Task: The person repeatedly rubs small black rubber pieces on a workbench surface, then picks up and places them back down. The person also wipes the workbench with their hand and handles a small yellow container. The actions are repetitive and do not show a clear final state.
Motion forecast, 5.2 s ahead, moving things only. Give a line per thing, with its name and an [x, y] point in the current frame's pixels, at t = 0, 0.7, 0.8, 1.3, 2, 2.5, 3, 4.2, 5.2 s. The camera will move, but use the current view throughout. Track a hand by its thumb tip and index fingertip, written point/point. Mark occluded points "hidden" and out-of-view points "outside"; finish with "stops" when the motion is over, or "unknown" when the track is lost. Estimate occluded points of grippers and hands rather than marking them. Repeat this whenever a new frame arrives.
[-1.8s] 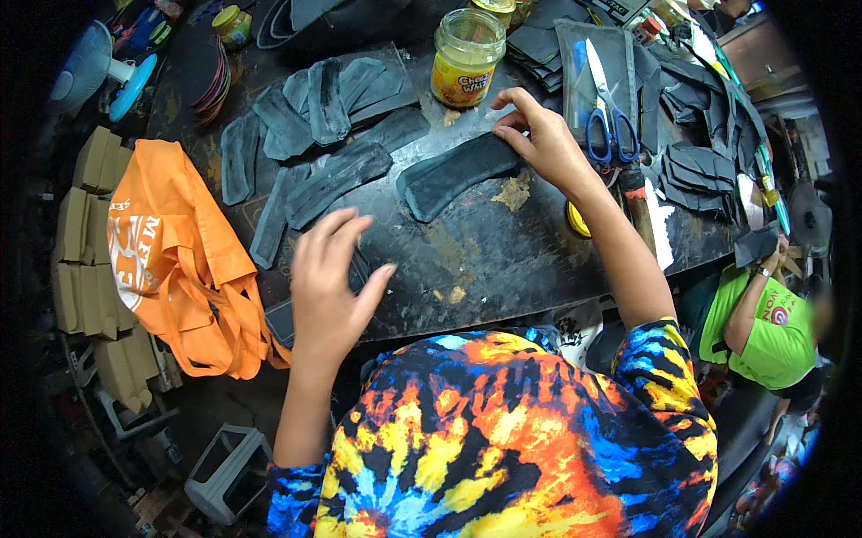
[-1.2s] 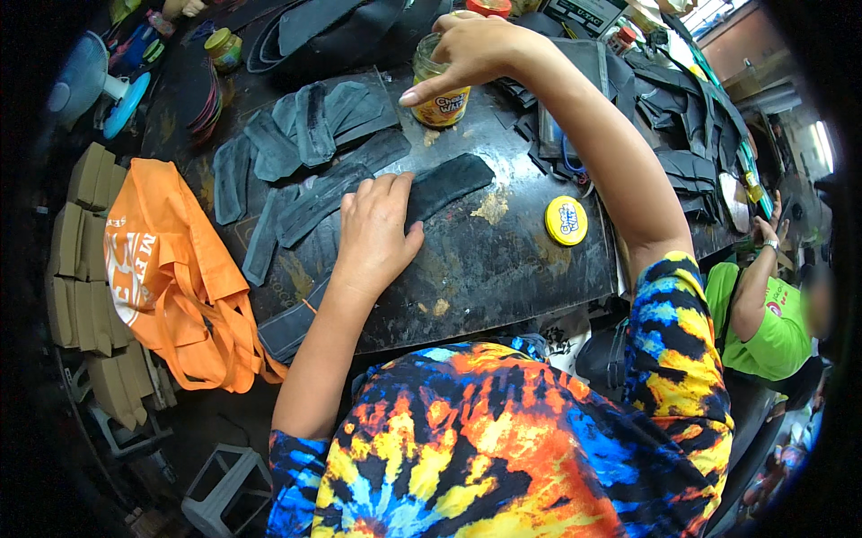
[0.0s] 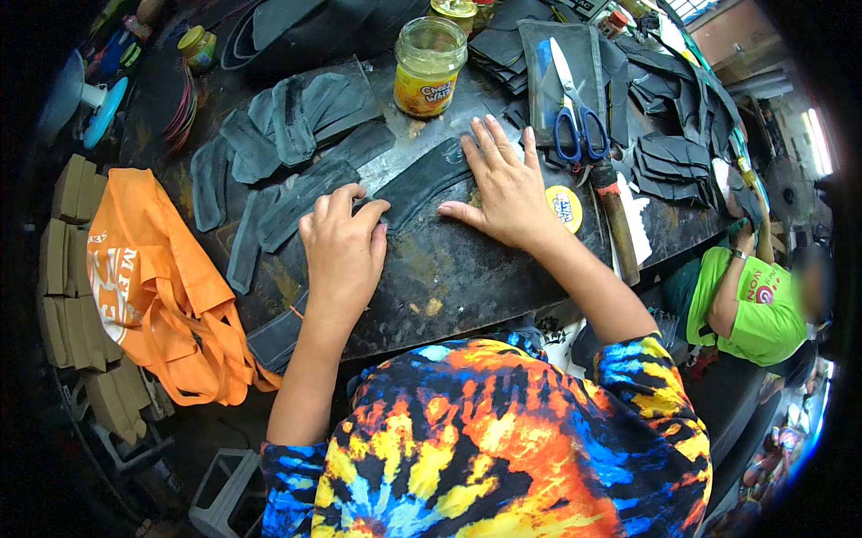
dark rubber strip: [423, 182] [423, 182] [423, 182] [423, 182] [423, 182] [423, 182] [423, 182] [337, 103] [331, 105]
left hand: [382, 228]/[383, 204] [320, 248]/[318, 231] [320, 248]/[318, 231] [317, 249]/[315, 234] [316, 250]/[315, 235] [306, 250]/[301, 228] [385, 192]/[385, 161] [315, 72]/[326, 39] [355, 228]/[372, 219]
right hand: [442, 210]/[470, 138] [405, 275]/[379, 194] [405, 274]/[375, 200] [452, 217]/[479, 148] [409, 289]/[400, 201] [420, 275]/[427, 188] [454, 200]/[467, 145] [404, 99]/[431, 46] [443, 222]/[461, 152]

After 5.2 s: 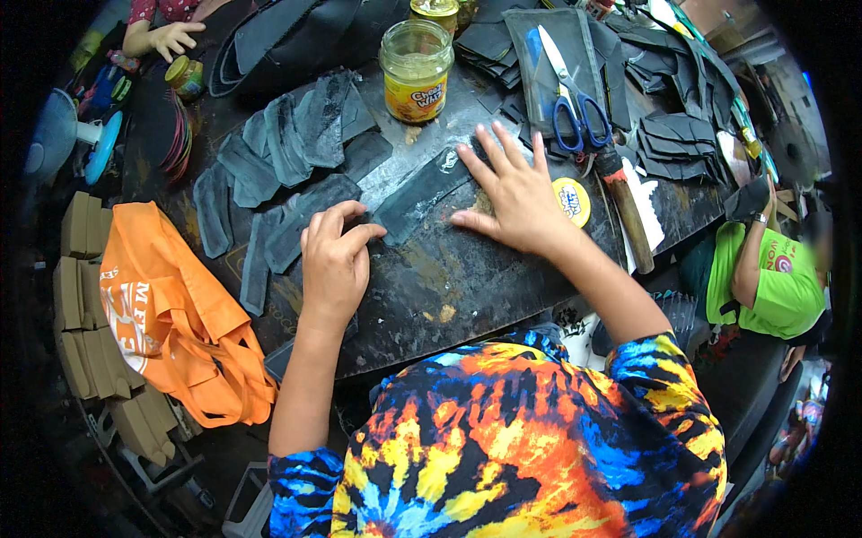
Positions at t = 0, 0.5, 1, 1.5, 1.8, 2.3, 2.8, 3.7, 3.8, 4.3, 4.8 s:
dark rubber strip: [419, 195] [419, 195] [419, 195] [419, 195] [419, 195] [419, 195] [419, 195] [429, 169] [428, 168] [214, 150] [230, 161]
left hand: [361, 241]/[378, 230] [332, 227]/[345, 214] [324, 221]/[337, 209] unknown
right hand: [449, 226]/[460, 154] [430, 251]/[420, 164] [422, 302]/[391, 235] [444, 268]/[463, 178] [438, 269]/[446, 180] [427, 285]/[404, 208] [459, 209]/[466, 159] [471, 232]/[465, 173] [491, 232]/[492, 184] [569, 216]/[584, 160] [547, 231]/[559, 158]

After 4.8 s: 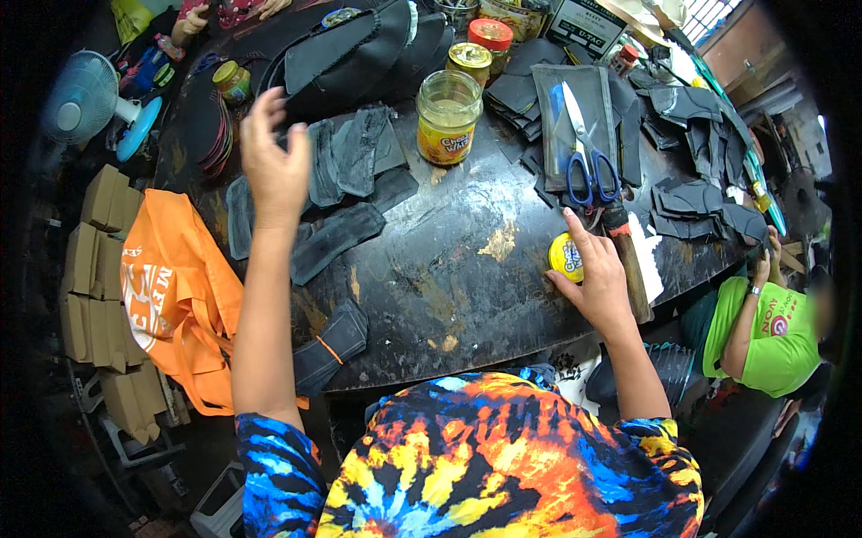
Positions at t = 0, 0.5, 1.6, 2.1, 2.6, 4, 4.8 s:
Cheez Whiz glass jar: [447, 120] [455, 143] [473, 132] [479, 128] [488, 131] [493, 4] hidden
yellow jar lid: [570, 257] [458, 110] [475, 111] [482, 104] [492, 105] outside hidden
left hand: [303, 133]/[287, 92] [477, 165]/[445, 110] [507, 149]/[474, 115] [510, 149]/[475, 107] [516, 157]/[476, 104] [353, 336]/[322, 308] [353, 333]/[311, 299]
right hand: [553, 277]/[570, 209] [462, 135]/[424, 59] [449, 125]/[462, 67] [452, 115]/[476, 48] [507, 132]/[511, 105] outside [464, 210]/[472, 141]

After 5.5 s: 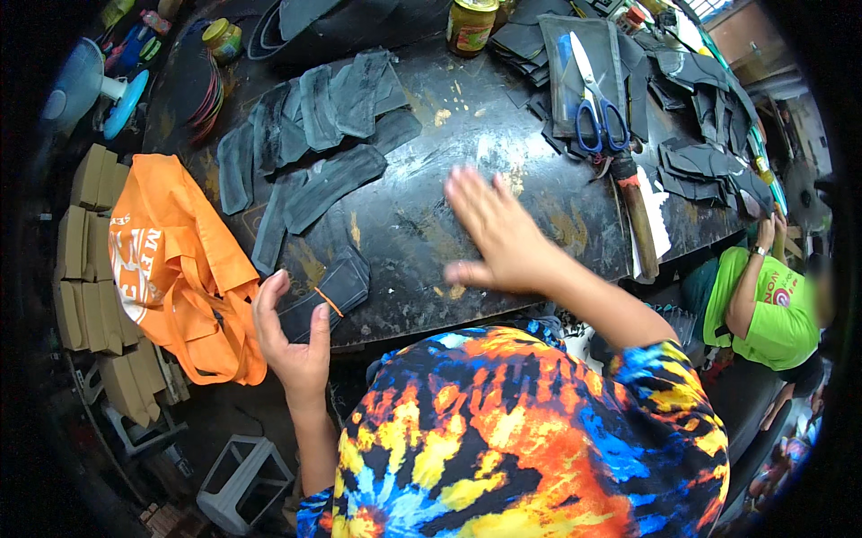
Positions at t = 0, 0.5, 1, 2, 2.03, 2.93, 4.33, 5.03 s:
rubber-banded bundle of black pieces: [323, 299] [331, 300] [120, 335] [180, 280] stops
left hand: [325, 304]/[279, 271] [346, 317]/[317, 276] [122, 321]/[102, 331] [362, 194]/[337, 151] [360, 193]/[336, 151] [356, 103]/[326, 64] [349, 129]/[322, 99] [349, 125]/[324, 95]
right hand: [448, 271]/[453, 182] [437, 296]/[427, 212] [450, 280]/[426, 212] [438, 196]/[461, 122] [434, 196]/[464, 115] [436, 175]/[462, 104] [468, 285]/[473, 193] [447, 194]/[469, 115]

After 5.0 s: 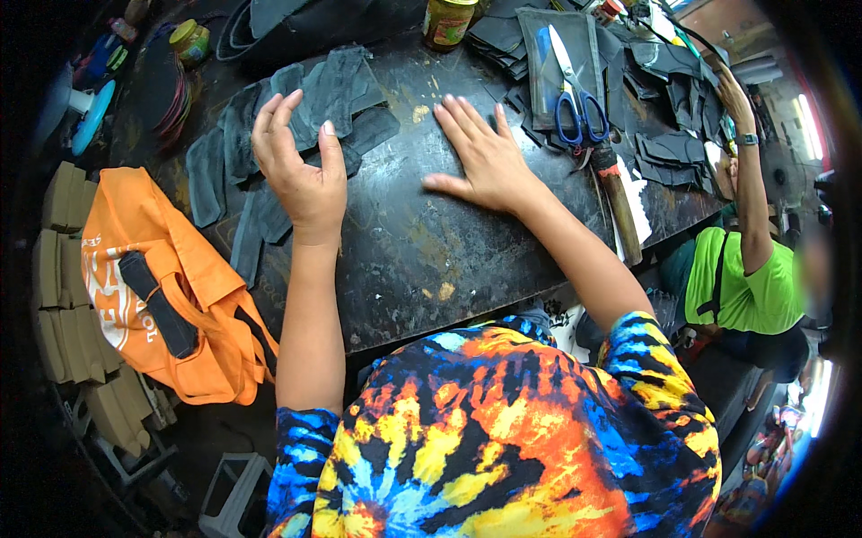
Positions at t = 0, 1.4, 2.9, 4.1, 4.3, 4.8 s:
right hand: [425, 191]/[445, 109] [448, 319]/[436, 223] [457, 320]/[435, 243] [405, 295]/[393, 207] [437, 332]/[407, 263] [430, 323]/[403, 251]

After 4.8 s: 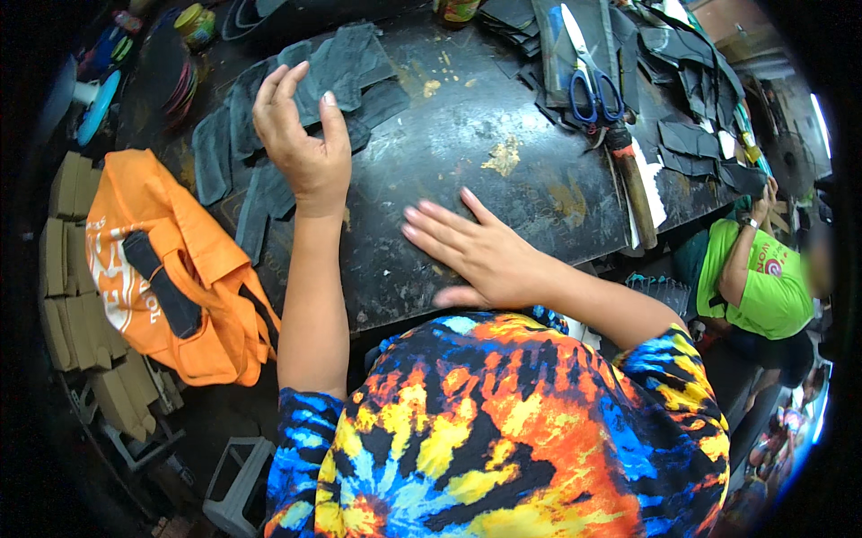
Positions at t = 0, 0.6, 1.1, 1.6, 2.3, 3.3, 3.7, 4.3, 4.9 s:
left hand: [328, 94]/[309, 66] [434, 131]/[434, 89] [574, 296]/[590, 264] [561, 333]/[585, 299] [399, 187]/[413, 187] [364, 158]/[383, 142] [342, 162]/[361, 145] stops
right hand: [439, 305]/[412, 229] [484, 297]/[473, 221] [458, 155]/[464, 96] [553, 189]/[544, 156] [445, 186]/[454, 110] [501, 230]/[495, 157] [435, 185]/[447, 98] [456, 188]/[469, 107] [458, 286]/[451, 193]

